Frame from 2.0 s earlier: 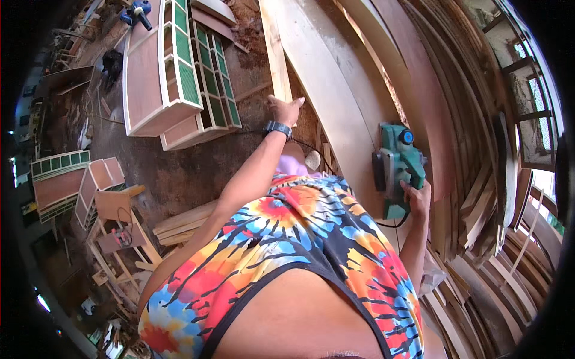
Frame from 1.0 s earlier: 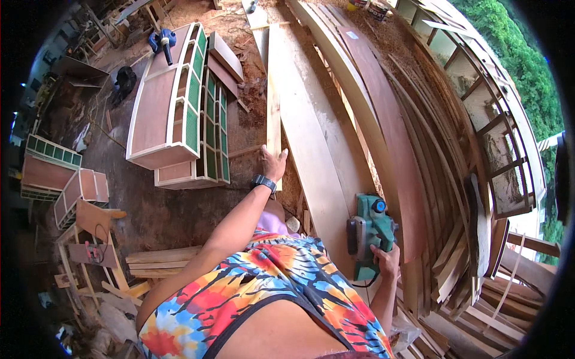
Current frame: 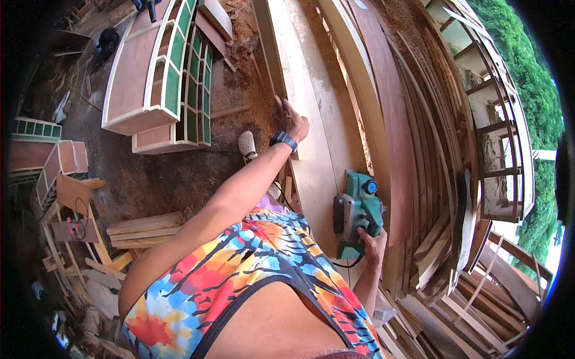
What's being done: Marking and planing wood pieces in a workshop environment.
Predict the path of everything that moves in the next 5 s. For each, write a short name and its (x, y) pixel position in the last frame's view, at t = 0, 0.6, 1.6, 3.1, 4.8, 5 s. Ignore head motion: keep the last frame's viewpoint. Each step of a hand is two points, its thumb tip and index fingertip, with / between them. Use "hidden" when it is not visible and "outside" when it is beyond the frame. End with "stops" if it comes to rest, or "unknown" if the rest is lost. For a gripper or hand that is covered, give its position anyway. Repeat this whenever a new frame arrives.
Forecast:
teal electric hand planer: (359, 213) (345, 204) (314, 173) (292, 79) (275, 1) outside
long pale wood piece: (280, 67) (290, 99) (298, 76) (286, 85) (279, 39) (280, 27)
left hand: (302, 114)/(281, 97) (295, 70)/(280, 64) (294, 57)/(291, 51) (277, 152)/(276, 150) (302, 101)/(293, 93) (302, 96)/(295, 93)
right hand: (360, 229)/(364, 225) (341, 218)/(349, 209) (315, 192)/(322, 184) (294, 60)/(303, 62) outside outside

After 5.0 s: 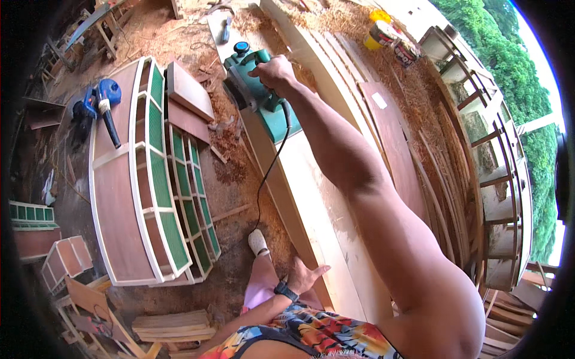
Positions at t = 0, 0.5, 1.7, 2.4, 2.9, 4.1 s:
teal electric hand planer: (258, 88) (265, 90) (384, 319) (378, 321) stops
long pale wood piece: (293, 193) (287, 187) (329, 276) (294, 306) (292, 296) outside
left hand: (328, 266)/(316, 253) (329, 264)/(316, 255) (312, 289)/(300, 280) (296, 313)/(273, 308) (296, 312)/(272, 305) outside
right hand: (251, 74)/(262, 75) (264, 82)/(271, 77) (384, 335)/(388, 325) (431, 305)/(433, 304) (435, 303)/(435, 301) (451, 331)/(436, 323)

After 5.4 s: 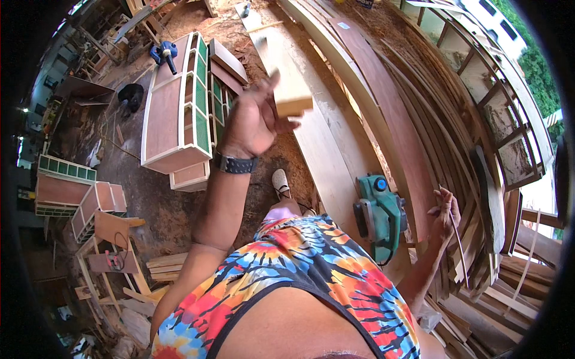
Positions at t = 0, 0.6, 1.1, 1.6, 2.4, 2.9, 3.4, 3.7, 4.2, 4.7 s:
long pale wood piece: (287, 79) (285, 119) (283, 114) (280, 113) (282, 93) (271, 88) (271, 87) (268, 87) (256, 78) (266, 70)
reddish-brown curved plywood template: (395, 117) (395, 117) (400, 114) (409, 124) (282, 87) (254, 85) (254, 80) (252, 80) (271, 53) (339, 36)
thin pencil-like stick: (456, 235) (416, 196) (412, 174) (425, 171) (346, 150) (310, 123) (298, 125) (298, 121) (315, 83) (343, 57)
left hand: (268, 79)/(289, 82) (282, 170)/(288, 162) (275, 164)/(289, 163) (283, 157)/(294, 165) (317, 151)/(331, 159) (306, 135)/(313, 135) (304, 132)/(317, 133) (302, 130)/(314, 129) (285, 100)/(293, 98) (290, 77)/(300, 71)
right hand: (450, 194)/(442, 188) (419, 181)/(434, 174) (415, 172)/(416, 161) (427, 159)/(427, 145) (363, 128)/(354, 107) (326, 93)/(319, 81) (317, 78)/(313, 67) (321, 75)/(311, 70) (358, 69)/(358, 48) (497, 74)/(487, 33)

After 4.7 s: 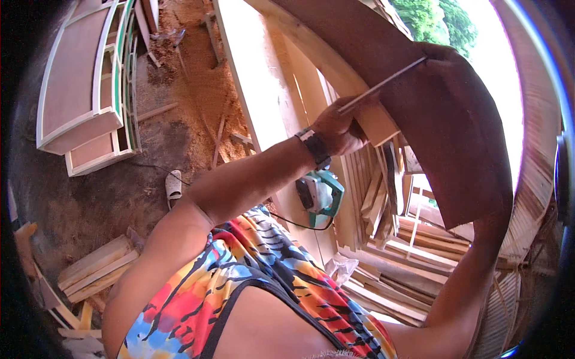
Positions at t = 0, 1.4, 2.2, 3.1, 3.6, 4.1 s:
long pale wood piece: (328, 61) (307, 46) (306, 46) (308, 47) (304, 42) (304, 42)
reddish-brown curved plywood template: (409, 85) (383, 60) (384, 58) (387, 57) (380, 55) (380, 53)
thin pencil-like stick: (383, 84) (386, 98) (394, 100) stops
left hand: (368, 94)/(376, 94) (373, 98)/(381, 100) (376, 97)/(382, 97) (375, 98)/(381, 100) (379, 102)/(379, 103) (379, 102)/(382, 102)
right hand: (478, 174)/(480, 153) (479, 185)/(485, 166) (477, 184)/(483, 167) (481, 189)/(488, 172) stops

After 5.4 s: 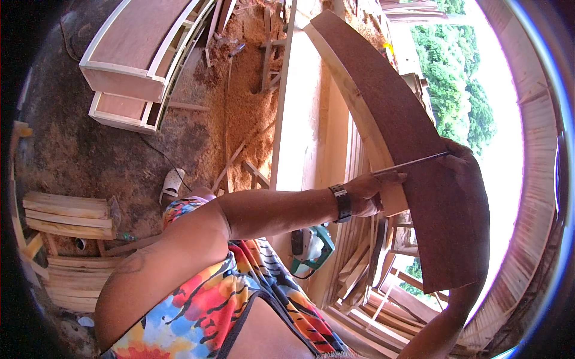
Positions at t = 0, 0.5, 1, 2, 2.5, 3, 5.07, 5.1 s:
teal electric hand planer: (311, 248) (311, 248) (311, 248) (311, 248) (311, 248) (311, 248) (325, 110) (323, 103)
long pale wood piece: (355, 106) (299, 119) (308, 124) (280, 105) (296, 149) (290, 137) (311, 64) (311, 64)
reddish-brown curved plywood template: (409, 130) (392, 167) (353, 185) (331, 196) (358, 165) stops
thin pencil-like stick: (411, 162) (386, 199) (351, 230) hidden hidden hidden hidden hidden
left hand: (404, 176)/(403, 176) (292, 183)/(290, 176) (284, 190)/(283, 189) (266, 140)/(267, 130) (283, 182)/(267, 175) (286, 159)/(271, 146) (249, 157)/(243, 151) (251, 151)/(246, 145)
right hand: (462, 261)/(474, 250) (411, 205)/(412, 187) (359, 238)/(360, 233) (355, 249)/(350, 250) (346, 235)/(349, 237) (345, 236)/(345, 238) (338, 112)/(334, 119) (335, 103)/(332, 111)

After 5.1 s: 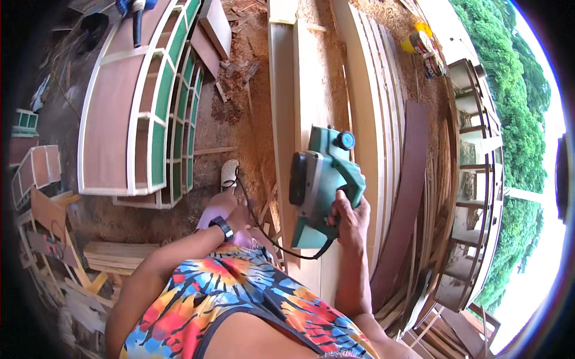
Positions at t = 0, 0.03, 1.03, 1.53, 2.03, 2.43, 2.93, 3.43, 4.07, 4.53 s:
teal electric hand planer: (325, 187) (322, 176) (306, 59) (301, 37) (304, 34) (344, 147) (339, 263) (332, 285) (336, 288) (336, 288)
long pale wood piece: (296, 117) (296, 117) (296, 101) (291, 99) (300, 95) (301, 92) (304, 181) (291, 185) (280, 189) (275, 202)
left hand: (260, 225)/(255, 216) (261, 219)/(257, 209) (304, 145)/(293, 124) (302, 147)/(281, 134) (304, 138)/(287, 123) (256, 198)/(244, 187) (307, 221)/(278, 224) (300, 227)/(282, 217) (273, 233)/(263, 231) (267, 245)/(254, 240)
right hand: (339, 195)/(339, 199) (334, 180)/(336, 187) (309, 47)/(314, 58) (305, 19)/(308, 23) (306, 15)/(310, 17) (351, 159)/(353, 157) (340, 282)/(344, 275) (334, 302)/(338, 293) (387, 292)/(391, 287) (388, 275)/(392, 276)

